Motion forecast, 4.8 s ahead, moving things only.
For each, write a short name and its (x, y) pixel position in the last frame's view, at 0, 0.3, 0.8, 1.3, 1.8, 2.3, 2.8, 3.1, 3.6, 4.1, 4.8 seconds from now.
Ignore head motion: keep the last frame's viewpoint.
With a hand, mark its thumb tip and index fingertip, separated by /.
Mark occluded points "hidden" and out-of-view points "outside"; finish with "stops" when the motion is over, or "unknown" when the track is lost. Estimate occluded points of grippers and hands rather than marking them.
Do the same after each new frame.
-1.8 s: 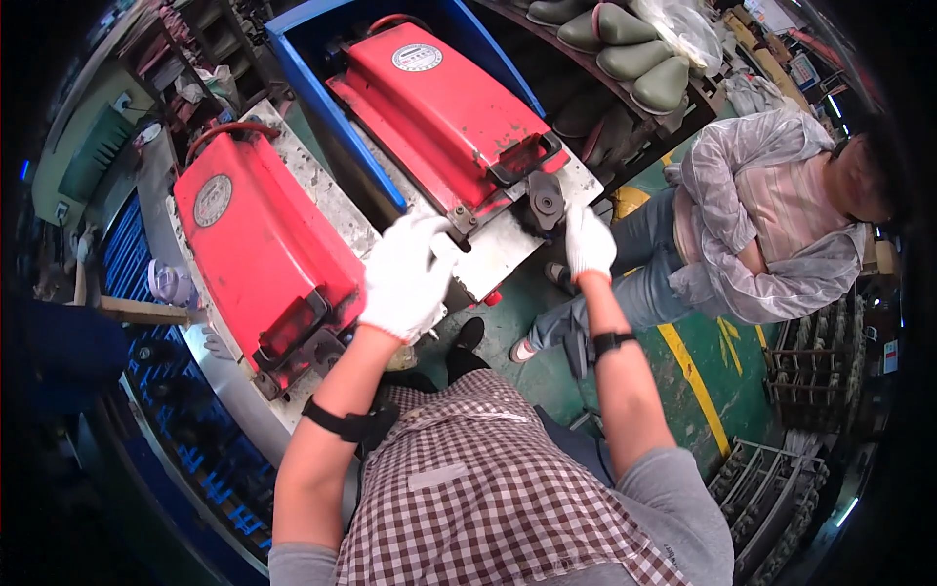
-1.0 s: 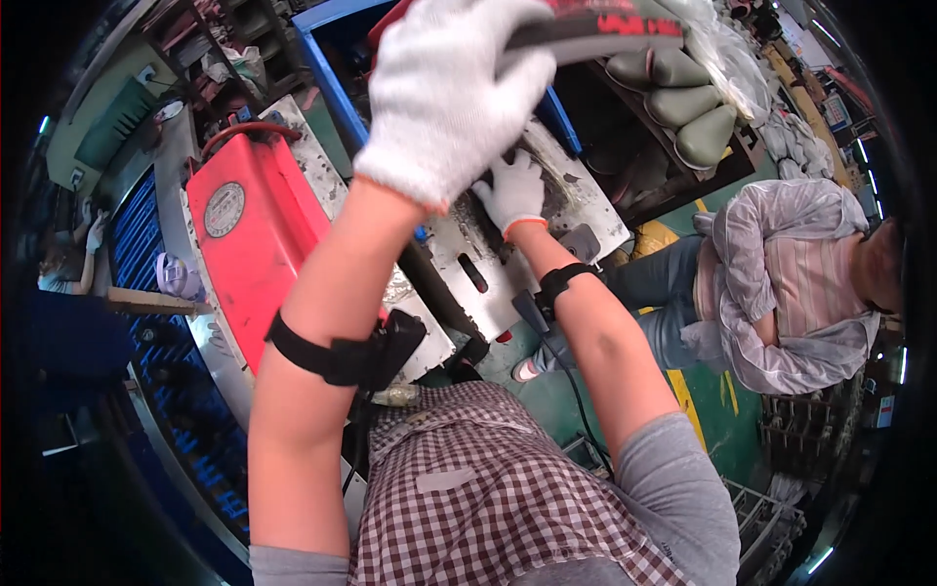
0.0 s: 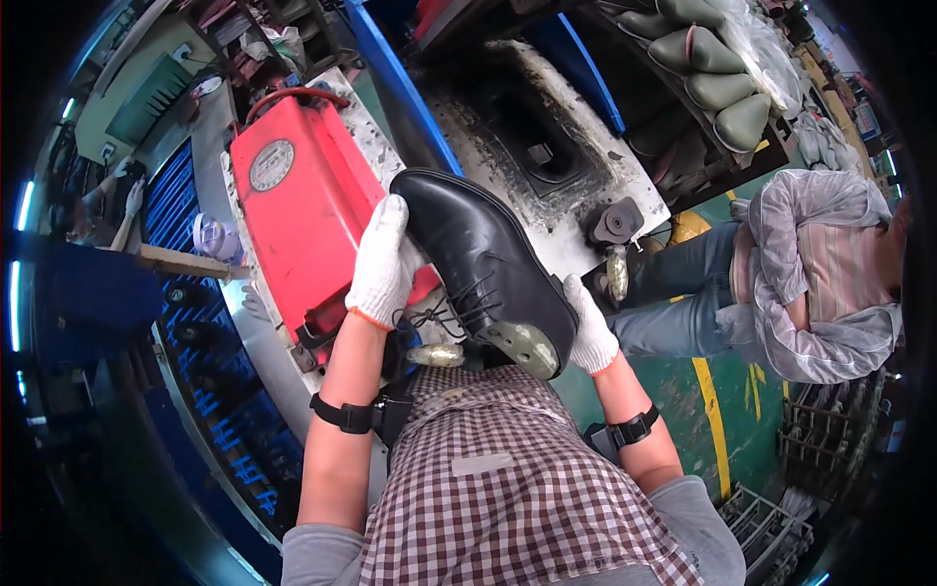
red press lid with round label: (454, 15) (454, 15) (454, 15) (454, 15) (454, 15) (454, 15) (454, 15) (454, 15) (454, 15) (454, 15) outside
black leather shoe on last: (483, 267) (472, 289) (400, 297) (288, 353) (241, 411) (229, 401) (229, 401) (229, 401) hidden hidden hidden
black leather shoe on last: hidden hidden hidden hidden hidden (286, 495) (292, 485) (283, 458) (365, 258) (520, 95) (531, 96)
left hand: (395, 196)/(420, 185) (362, 238)/(375, 226) (333, 360)/(377, 293) (314, 406)/(288, 363) (239, 403)/(238, 405) (269, 447)/(266, 465) (277, 492)/(285, 483) (280, 474)/(286, 459) (351, 338)/(323, 276) (397, 66)/(340, 23) outside
right hand: (571, 271)/(526, 274) (532, 308)/(481, 331) (473, 305)/(438, 308) (361, 356)/(352, 341) (398, 345)/(384, 333) (403, 340)/(387, 329) (399, 341)/(385, 330) (388, 347)/(379, 335) (431, 330)/(412, 248) (534, 139)/(538, 108) (536, 153)/(539, 122)

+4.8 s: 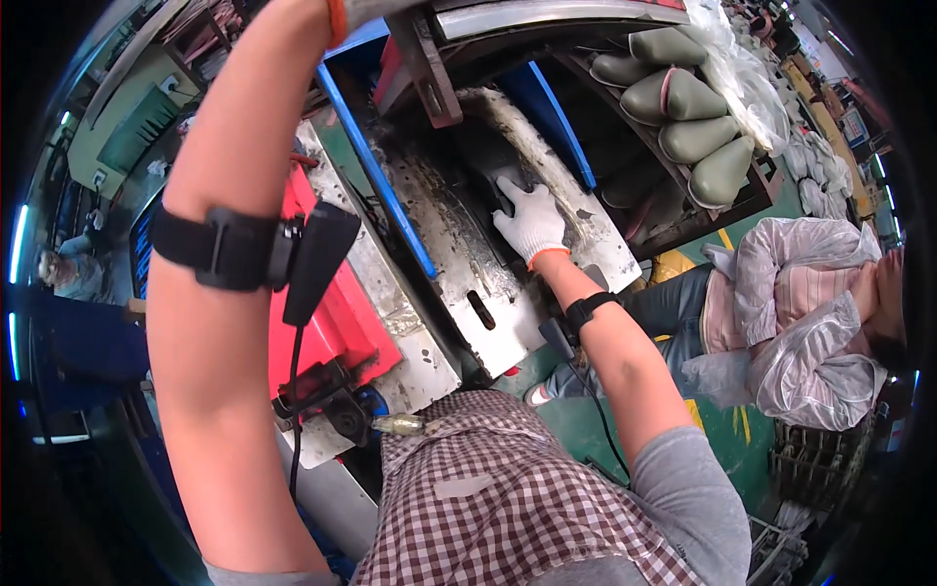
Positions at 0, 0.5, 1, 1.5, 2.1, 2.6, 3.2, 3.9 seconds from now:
red press lid with round label: (498, 22) (572, 111) (492, 163) stops
tape-wrapped locking lever: (398, 425) (398, 425) hidden hidden (373, 429) (371, 430) (373, 430) (384, 425)
tape-wrapped locking lever: (576, 343) (576, 343) (578, 345) (615, 293) stops
left hand: outside (541, 126)/(555, 56) (528, 279)/(554, 260) (528, 291)/(554, 262) (351, 385)/(335, 379) (365, 372)/(343, 373) (367, 370)/(350, 368) (364, 368)/(350, 359)
right hand: (501, 216)/(505, 182) (597, 254)/(611, 239) (600, 338)/(573, 352) (633, 292)/(623, 304) (392, 428)/(397, 404) (382, 420)/(395, 397) (385, 416)/(401, 390) (377, 412)/(387, 388)

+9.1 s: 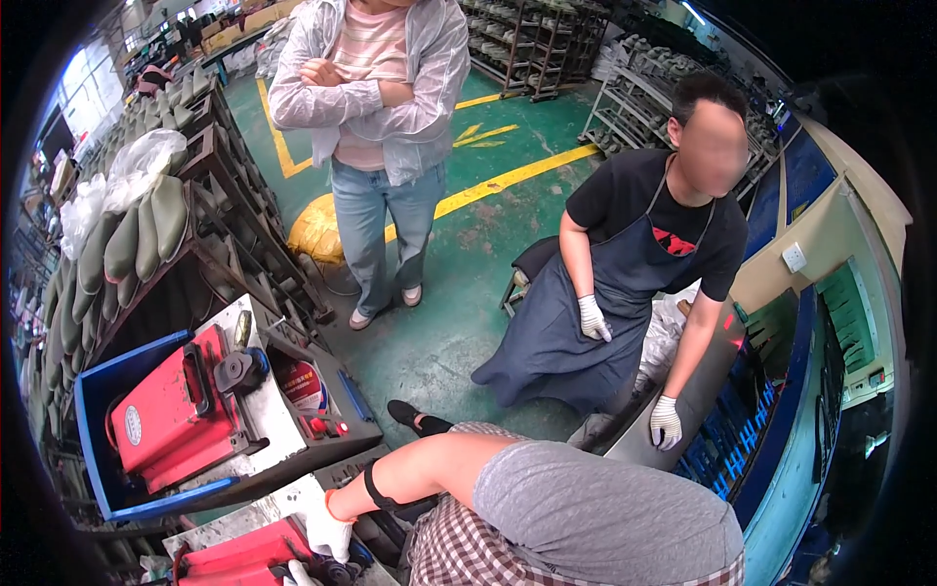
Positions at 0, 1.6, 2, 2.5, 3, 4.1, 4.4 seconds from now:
red press lid with round label: (242, 560) (242, 560) (242, 560) (242, 560) outside outside outside
black leather shoe on last: hidden hidden hidden hidden hidden (329, 558) (334, 538)
right hand: (346, 563)/(336, 553) (352, 561)/(329, 545) (365, 567)/(351, 548) (403, 577)/(399, 554) (286, 575)/(272, 565) (339, 513)/(325, 517) (353, 500)/(334, 504)

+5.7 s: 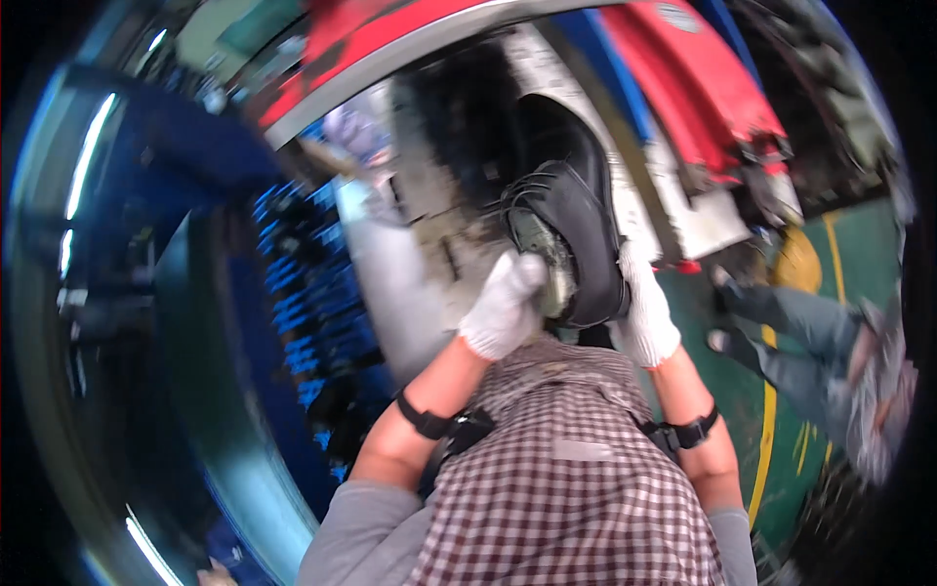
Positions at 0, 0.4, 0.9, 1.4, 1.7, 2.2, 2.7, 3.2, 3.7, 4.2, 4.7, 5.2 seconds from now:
black leather shoe on last: (564, 212) (368, 292) (303, 287) hidden hidden hidden hidden (303, 279) hidden hidden hidden hidden
black leather shoe on last: hidden hidden hidden hidden hidden hidden hidden hidden hidden (319, 354) (321, 281) (329, 270)
left hand: (530, 255)/(553, 219) (357, 295)/(362, 283) (322, 288)/(301, 294) (503, 262)/(495, 243) (507, 245)/(503, 230) (499, 242)/(500, 235) (383, 285)/(382, 283) (314, 372)/(325, 380) (319, 387)/(321, 381) (330, 369)/(331, 350) (328, 283)/(322, 274) (342, 206)/(328, 224)
right hand: (603, 251)/(583, 226) (515, 268)/(510, 238) (524, 275)/(521, 260) (485, 257)/(499, 252) (480, 247)/(490, 240) (480, 247)/(491, 241) (510, 266)/(520, 271) (520, 263)/(511, 247) (520, 271)/(520, 256) (516, 270)/(515, 256) (389, 247)/(382, 205) (485, 227)/(487, 191)

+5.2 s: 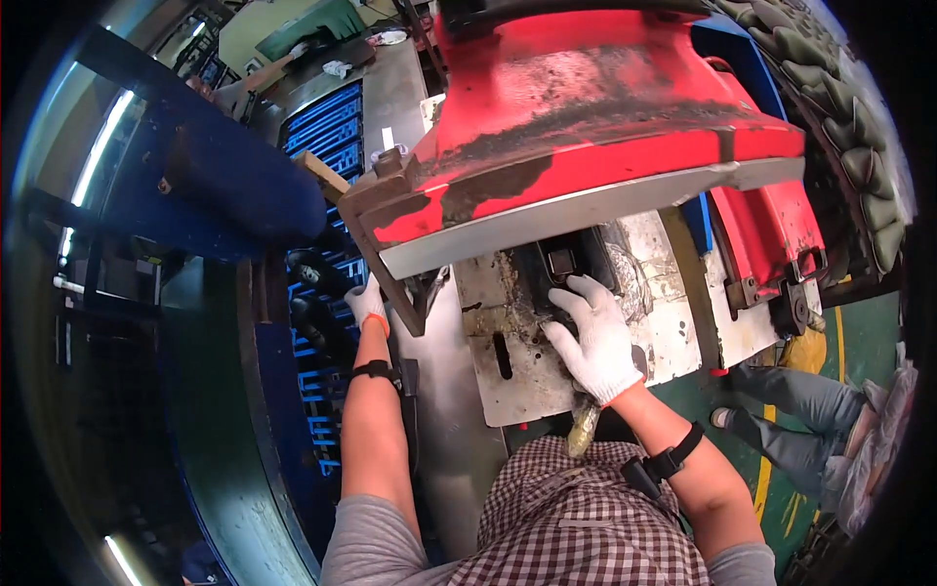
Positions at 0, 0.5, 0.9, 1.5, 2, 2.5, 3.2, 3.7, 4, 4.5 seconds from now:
red press lid with round label: (578, 125) (578, 125) (578, 125) (578, 125) (578, 125) (578, 125) (580, 115) (582, 208) (573, 192) (586, 218)
black leather shoe on last: (366, 343) (377, 334) (385, 326) (566, 321) (612, 346) (570, 226) (551, 212) (542, 240) (537, 257) hidden
left hand: (377, 265)/(357, 279) (413, 271)/(399, 259) (386, 356)/(389, 335) (441, 362)/(469, 301) (591, 295)/(586, 278) (454, 309)/(413, 271) outside (651, 174)/(626, 133) (651, 145)/(618, 105) (660, 225)/(624, 214)
right hand: (552, 332)/(559, 294) (548, 333)/(553, 300) (540, 338)/(537, 302) (604, 363)/(596, 295) (654, 346)/(611, 344) (575, 233)/(600, 196) (539, 261)/(563, 217) (545, 278)/(555, 229) (543, 279)/(549, 232) (648, 356)/(651, 349)

